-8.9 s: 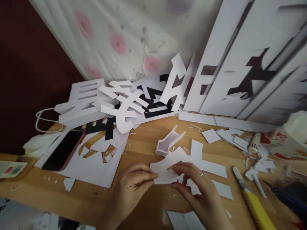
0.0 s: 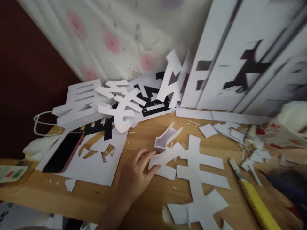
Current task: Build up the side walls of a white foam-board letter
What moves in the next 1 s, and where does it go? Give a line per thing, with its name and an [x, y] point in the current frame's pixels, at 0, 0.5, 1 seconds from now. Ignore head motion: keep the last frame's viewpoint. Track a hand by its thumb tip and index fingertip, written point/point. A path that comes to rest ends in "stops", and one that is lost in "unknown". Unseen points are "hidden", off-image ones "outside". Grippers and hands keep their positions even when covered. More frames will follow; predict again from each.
curved white foam-board strip: [159, 160] [159, 157] [165, 156]
blue hot glue gun: [289, 187] [289, 187] [296, 193]
left hand: [157, 161]/[155, 152] [158, 158]/[159, 153] [159, 156]/[164, 155]

